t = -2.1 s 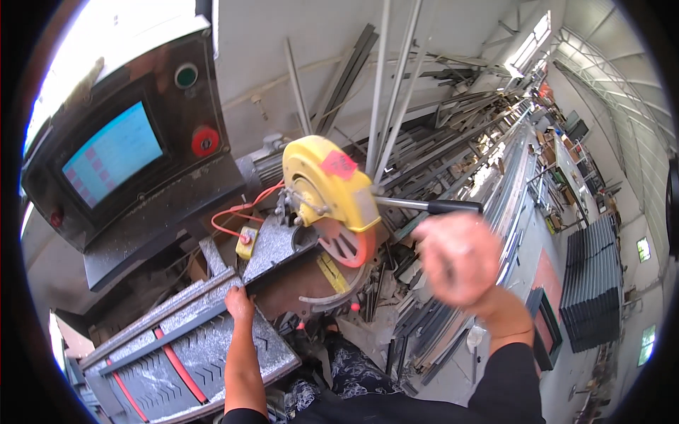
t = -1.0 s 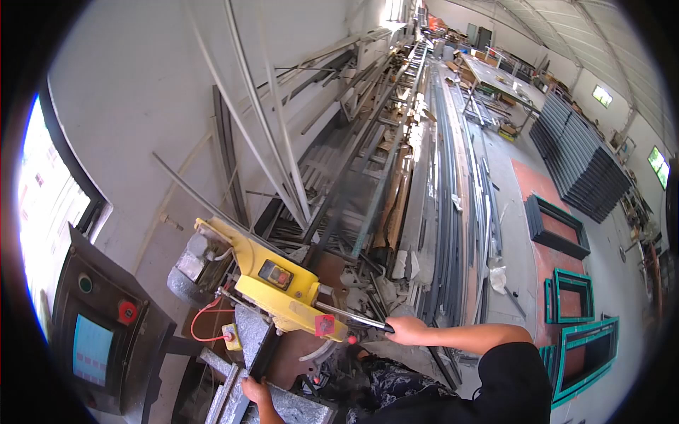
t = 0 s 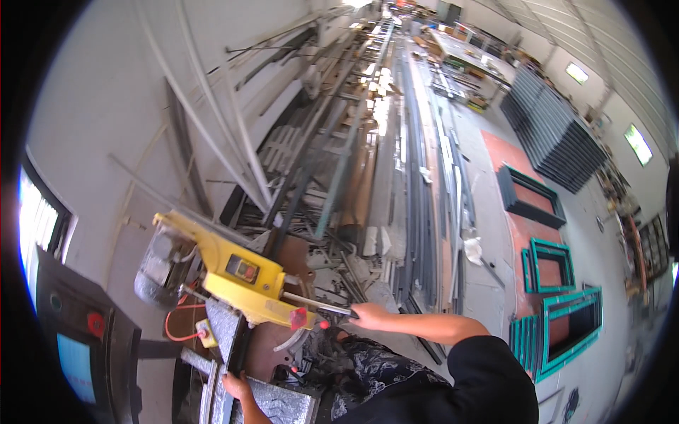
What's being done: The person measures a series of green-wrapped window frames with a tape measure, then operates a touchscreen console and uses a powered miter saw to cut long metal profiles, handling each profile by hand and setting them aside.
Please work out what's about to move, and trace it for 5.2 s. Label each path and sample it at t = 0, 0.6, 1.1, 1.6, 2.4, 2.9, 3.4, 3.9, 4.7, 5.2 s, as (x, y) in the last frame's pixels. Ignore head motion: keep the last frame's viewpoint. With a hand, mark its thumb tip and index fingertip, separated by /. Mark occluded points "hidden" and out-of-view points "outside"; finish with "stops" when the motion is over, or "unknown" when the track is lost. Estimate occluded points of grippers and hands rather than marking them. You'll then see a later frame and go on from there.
yellow miter saw head with handle: (249, 284) (176, 289) (213, 256) stops
dark gray metal profile: (232, 382) outside outside outside (300, 421) stops
dark gray metal profile: (276, 238) hidden hidden hidden (258, 406) (237, 422) outside (233, 401) (236, 421) (285, 418)
left hand: (243, 374)/(233, 375) (311, 393)/(301, 393) (319, 391)/(305, 389) (305, 394)/(295, 394) (261, 383)/(249, 381) (240, 411)/(241, 412) outside outside (237, 418)/(236, 418) outside
right hand: (350, 321)/(355, 313) (236, 285)/(263, 253) (279, 238)/(278, 236) (293, 269)/(290, 268) (262, 377)/(255, 376) (296, 368)/(292, 366) (285, 367)/(283, 365) (252, 336)/(256, 338) (261, 370)/(241, 365) (304, 384)/(303, 381)

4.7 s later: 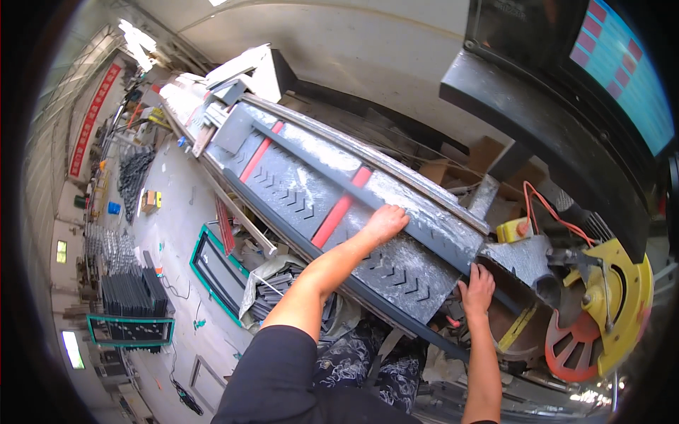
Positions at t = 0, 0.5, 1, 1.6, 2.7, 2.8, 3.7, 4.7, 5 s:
dark gray metal profile: (393, 217) (407, 312) (373, 389) outside (399, 395) (397, 390) (419, 404) hidden hidden
left hand: (399, 223)/(399, 221) (374, 282)/(384, 276) (345, 348)/(356, 344) outside (356, 375)/(367, 365) (355, 374)/(366, 363) (396, 381)/(398, 375) (528, 354)/(530, 348) (525, 356)/(526, 351)
right hand: (462, 283)/(475, 264) (444, 345)/(449, 346) (381, 421)/(391, 420) outside (385, 400)/(388, 404) (387, 396)/(389, 400) (408, 389)/(407, 388) (507, 362)/(506, 362) (512, 354)/(510, 353)

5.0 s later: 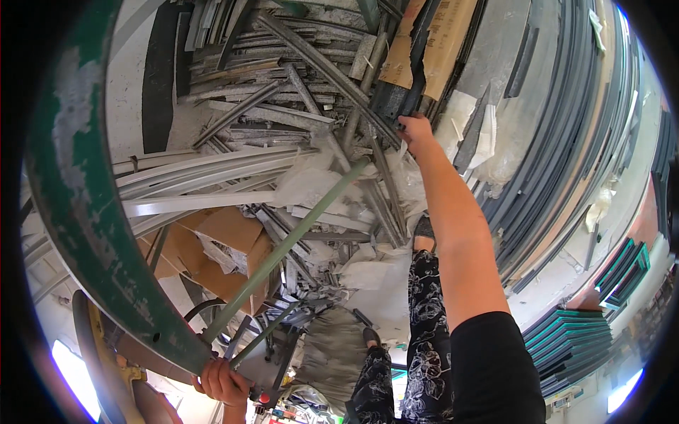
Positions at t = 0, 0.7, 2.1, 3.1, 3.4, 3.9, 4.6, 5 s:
long dark gray metal profile: (422, 53) (428, 59) (595, 104) outside outside outside (597, 385) hidden
left hand: (227, 370)/(223, 363) (230, 368)/(227, 363) (235, 361)/(231, 358) outside outside/(303, 421) outside outside/(310, 421) outside/(307, 422)
right hand: (398, 118)/(402, 114) (413, 125)/(425, 117) (531, 161)/(518, 196) (403, 368)/(382, 340) (383, 362)/(374, 366) (382, 373)/(379, 366) (358, 393)/(362, 394) outside

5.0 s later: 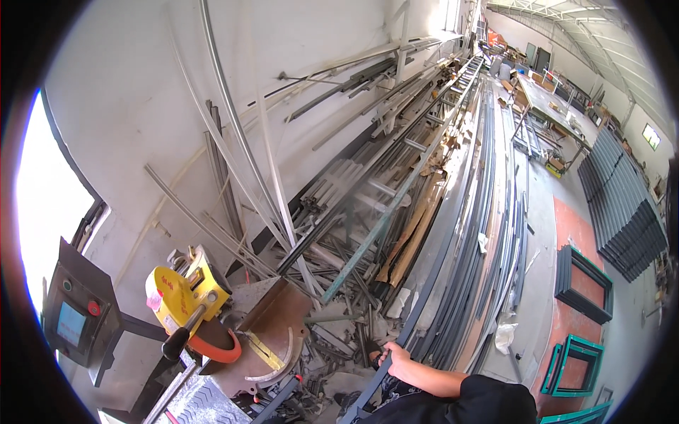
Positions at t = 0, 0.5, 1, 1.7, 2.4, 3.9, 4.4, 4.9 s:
long dark gray metal profile: (430, 281) (421, 256) (416, 225) (364, 314) (397, 261) (378, 218) (369, 231) (360, 245)
left hand: outside outside (320, 394)/(307, 389) (326, 376)/(320, 372) (331, 388)/(319, 383) (281, 376)/(270, 375) (284, 358)/(274, 359) (310, 369)/(300, 366)
right hand: (384, 344)/(387, 349) (398, 271)/(400, 278) (399, 235)/(401, 240) (360, 303)/(361, 309) (358, 310)/(357, 316) (344, 258)/(345, 268) (318, 285)/(321, 291) (340, 264)/(343, 272)

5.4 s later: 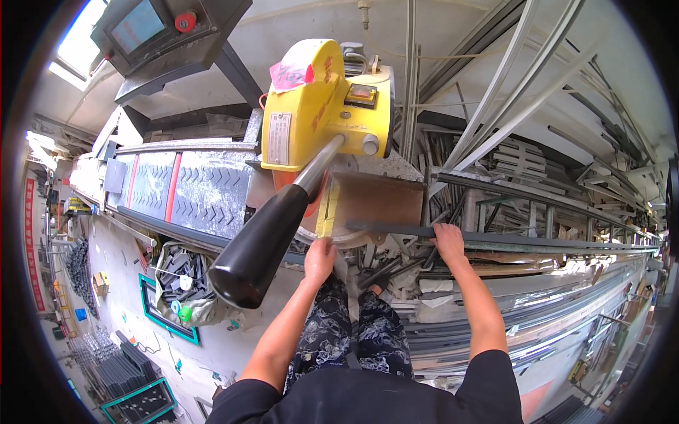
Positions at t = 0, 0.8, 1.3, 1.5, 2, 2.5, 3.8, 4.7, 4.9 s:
yellow miter saw head with handle: (313, 111) (313, 111) (313, 111) (313, 111) (313, 111) (313, 111) (320, 144) (288, 176) (287, 176)
long dark gray metal profile: (488, 240) (497, 200) (492, 189) (493, 188) (477, 181) (479, 166) (522, 188) (593, 191) (589, 186)
left hand: (334, 247)/(329, 241) (352, 188)/(353, 195) (348, 188)/(347, 195) (350, 188)/(349, 195) (348, 188)/(347, 195) (358, 185)/(355, 190) (312, 316)/(324, 258) (309, 306)/(313, 314) (309, 306)/(312, 314)
right hand: (432, 241)/(436, 228) (454, 208)/(453, 205) (454, 206)/(454, 206) (455, 204)/(454, 204) (436, 207)/(439, 197) (400, 204)/(397, 212) (380, 187)/(372, 196) (369, 186)/(365, 194) (366, 186)/(364, 191)

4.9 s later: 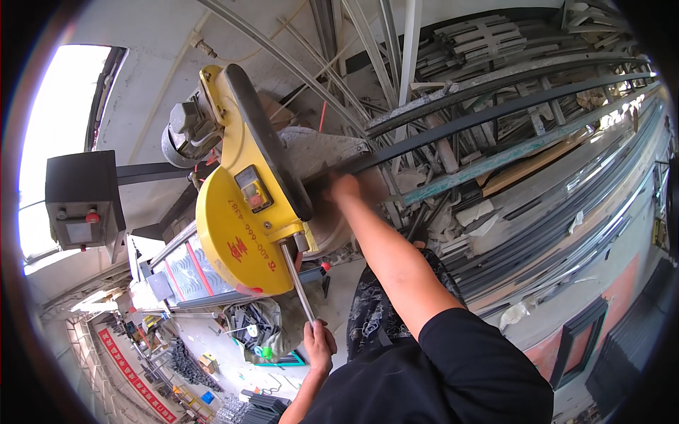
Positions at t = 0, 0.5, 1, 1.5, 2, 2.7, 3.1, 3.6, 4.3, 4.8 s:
yellow miter saw head with handle: (244, 225) (252, 222) (256, 220) (263, 218) (271, 216) (194, 203) (187, 199) stops
long dark gray metal profile: (458, 124) (466, 120) (469, 122) (475, 121) (463, 121) (437, 145) (441, 149) (426, 161) stops
left hand: (316, 321)/(324, 325) (321, 316)/(329, 322) (325, 313)/(332, 318) (330, 308)/(335, 315) (335, 300)/(340, 306) (193, 353)/(185, 333) (148, 327)/(145, 309) (138, 334)/(137, 319) (240, 332)/(242, 329) (269, 320)/(270, 317)
right hand: (327, 176)/(331, 180) (334, 173)/(332, 181) (333, 172)/(335, 178) (335, 170)/(337, 177) (339, 173)/(336, 177) (337, 166)/(337, 181) (340, 165)/(341, 179) (312, 230)/(313, 226) (303, 236)/(304, 227) (323, 232)/(325, 227)

